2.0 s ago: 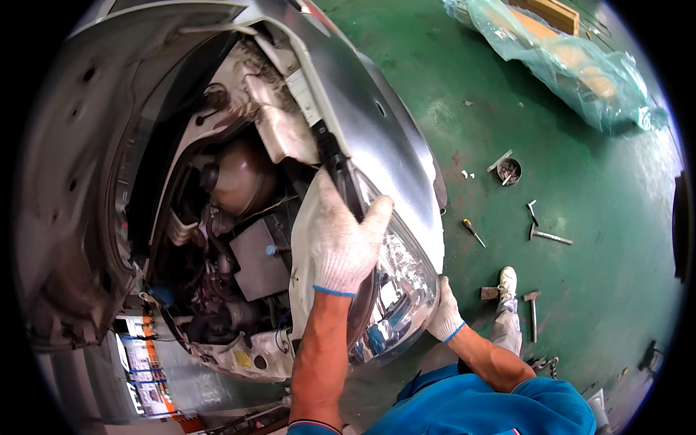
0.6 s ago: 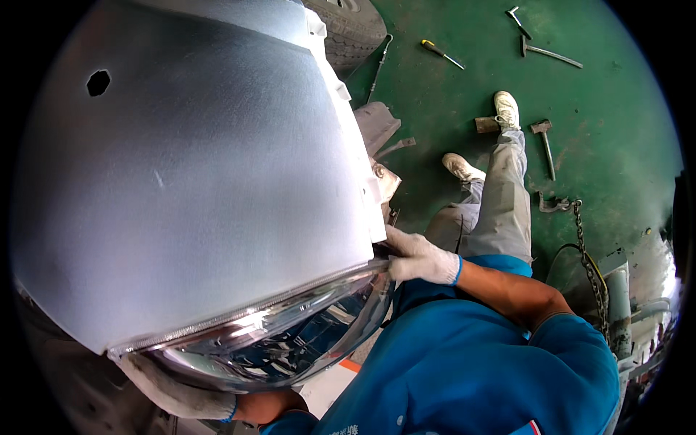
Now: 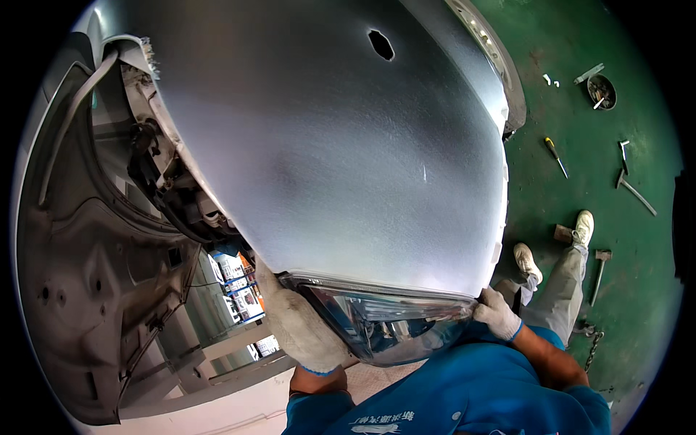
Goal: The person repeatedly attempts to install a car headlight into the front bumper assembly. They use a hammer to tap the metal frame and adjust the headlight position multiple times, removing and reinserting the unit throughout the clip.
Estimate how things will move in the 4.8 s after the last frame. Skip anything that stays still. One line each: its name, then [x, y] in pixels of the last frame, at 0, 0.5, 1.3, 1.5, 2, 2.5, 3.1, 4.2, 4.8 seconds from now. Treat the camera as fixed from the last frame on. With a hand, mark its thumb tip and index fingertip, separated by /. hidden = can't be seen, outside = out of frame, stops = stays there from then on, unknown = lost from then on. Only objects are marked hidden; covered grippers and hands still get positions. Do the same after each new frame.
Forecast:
car headlight assembly: [386, 324] [415, 304] [431, 334] [432, 321] [413, 272] [425, 282] [413, 314] [421, 287] [414, 321]
left hand: [274, 290]/[273, 246] [347, 272]/[280, 218] [370, 241]/[297, 198] [381, 219]/[328, 189] [434, 155]/[388, 87] [372, 195]/[314, 136] [409, 308]/[416, 294] [418, 293]/[413, 290] [409, 296]/[414, 283]
right hand: [471, 310]/[464, 286] [482, 296]/[471, 288] [504, 278]/[484, 292] [507, 282]/[511, 269] [458, 336]/[430, 307] [419, 320]/[384, 281] [371, 364]/[314, 275] [324, 402]/[223, 267] [360, 372]/[322, 291]

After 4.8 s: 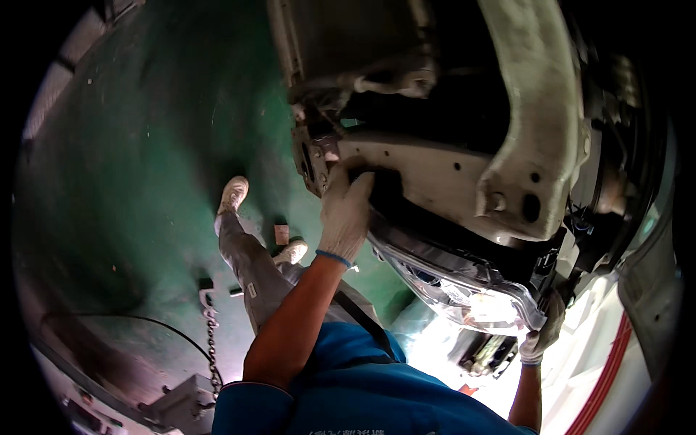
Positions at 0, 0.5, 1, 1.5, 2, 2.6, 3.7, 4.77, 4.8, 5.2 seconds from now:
car headlight assembly: [457, 277] [462, 287] [504, 296] [531, 317] [476, 280] [494, 277] [475, 289] [476, 286] [476, 287] [471, 273]
left hand: [363, 171]/[362, 160] [343, 182]/[349, 162] [536, 334]/[565, 284] [499, 329]/[541, 288] [531, 304]/[551, 272] [550, 292]/[568, 258] [538, 299]/[561, 266] [542, 297]/[568, 269] [543, 298]/[569, 271] [541, 296]/[565, 262]
right hand: [536, 335]/[555, 294] [542, 324]/[545, 298] [536, 319]/[544, 303] [539, 313]/[555, 312] [413, 281]/[396, 258] [409, 272]/[404, 249] [414, 279]/[411, 250] [417, 274]/[420, 251] [417, 273]/[419, 250] [413, 273]/[415, 245]

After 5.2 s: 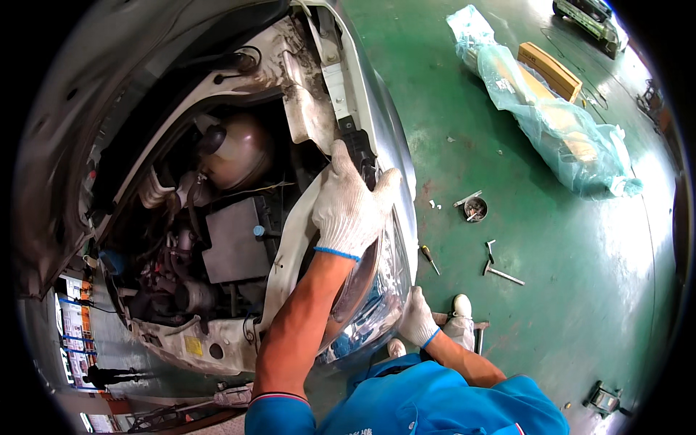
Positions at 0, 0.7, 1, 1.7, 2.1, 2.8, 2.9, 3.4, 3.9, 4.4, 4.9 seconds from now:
car headlight assembly: [375, 283] [371, 285] [371, 285] [380, 293] [379, 288] [391, 283] [393, 283] [409, 267] [368, 291] [369, 294] [369, 283]
left hand: [391, 176]/[333, 148] [391, 192]/[349, 179] [386, 192]/[345, 180] [391, 197]/[350, 187] [404, 214]/[346, 183] [395, 202]/[351, 198] [396, 202]/[353, 200] [366, 268]/[321, 243] [292, 337]/[264, 339] [292, 334]/[264, 334] [270, 316]/[260, 319]
right hand: [415, 286]/[390, 284] [413, 281]/[385, 280] [415, 283]/[386, 282] [418, 288]/[389, 287] [421, 279]/[395, 279] [426, 275]/[399, 276] [426, 275]/[399, 275] [430, 271]/[404, 271] [425, 273]/[397, 274] [426, 273]/[398, 273] [419, 275]/[390, 276]

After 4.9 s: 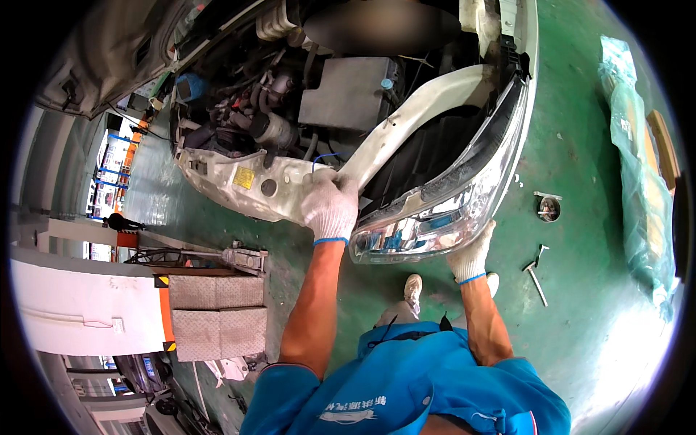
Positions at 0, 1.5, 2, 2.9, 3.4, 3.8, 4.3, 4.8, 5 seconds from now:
car headlight assembly: [451, 196] [429, 208] [441, 212] [465, 209] [448, 278] [428, 291] [402, 317] [395, 317] [428, 309]
left hand: [345, 176]/[332, 175] [359, 251]/[348, 240] [372, 238]/[374, 241] [366, 245]/[365, 242] [345, 297]/[348, 286] [321, 298]/[325, 298] [426, 289]/[425, 284] [419, 288]/[417, 291] [428, 275]/[429, 279]
right hand: [492, 219]/[466, 206] [483, 230]/[485, 221] [484, 222]/[486, 203] [506, 226]/[491, 221] [464, 264]/[450, 260] [447, 289]/[435, 284] [438, 333]/[429, 330] [435, 334]/[421, 339] [452, 322]/[445, 317]

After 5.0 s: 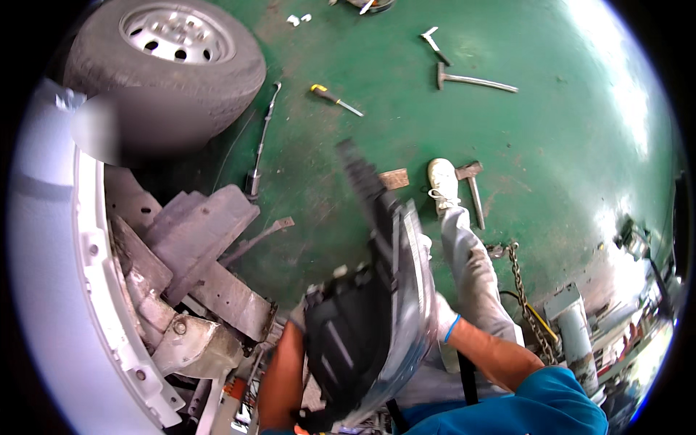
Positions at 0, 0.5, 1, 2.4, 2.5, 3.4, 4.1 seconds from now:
car headlight assembly: [372, 315] [369, 207] [341, 204] [293, 352] stops
slim metal-handled pick hammer: [473, 80] [473, 80] [473, 80] [518, 221] [525, 223] hidden hidden
left hand: [330, 283]/[340, 273] [330, 185]/[343, 184] [293, 185]/[304, 188] [373, 413]/[376, 386] outside unknown
right hand: [419, 283]/[405, 290] [398, 188]/[390, 193] [371, 179]/[363, 188] [511, 221]/[511, 211] [525, 225]/[523, 219] unknown

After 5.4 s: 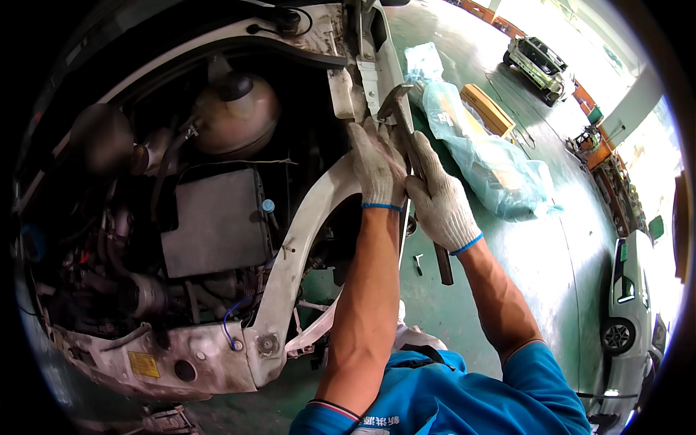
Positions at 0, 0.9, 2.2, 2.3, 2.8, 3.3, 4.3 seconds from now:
slim metal-handled pick hammer: [413, 158] [426, 137] [425, 153] [427, 145] [432, 123] [424, 126] [435, 101]
left hand: [347, 124]/[379, 107] [348, 125]/[380, 110] [360, 127]/[377, 117] [360, 122]/[379, 112] [353, 118]/[377, 111] [347, 119]/[374, 111] [354, 113]/[370, 96]
right hand: [414, 180]/[420, 134] [431, 176]/[437, 123] [424, 185]/[431, 138] [431, 179]/[437, 133] [452, 147]/[444, 114] [450, 142]/[432, 112] [458, 127]/[448, 90]

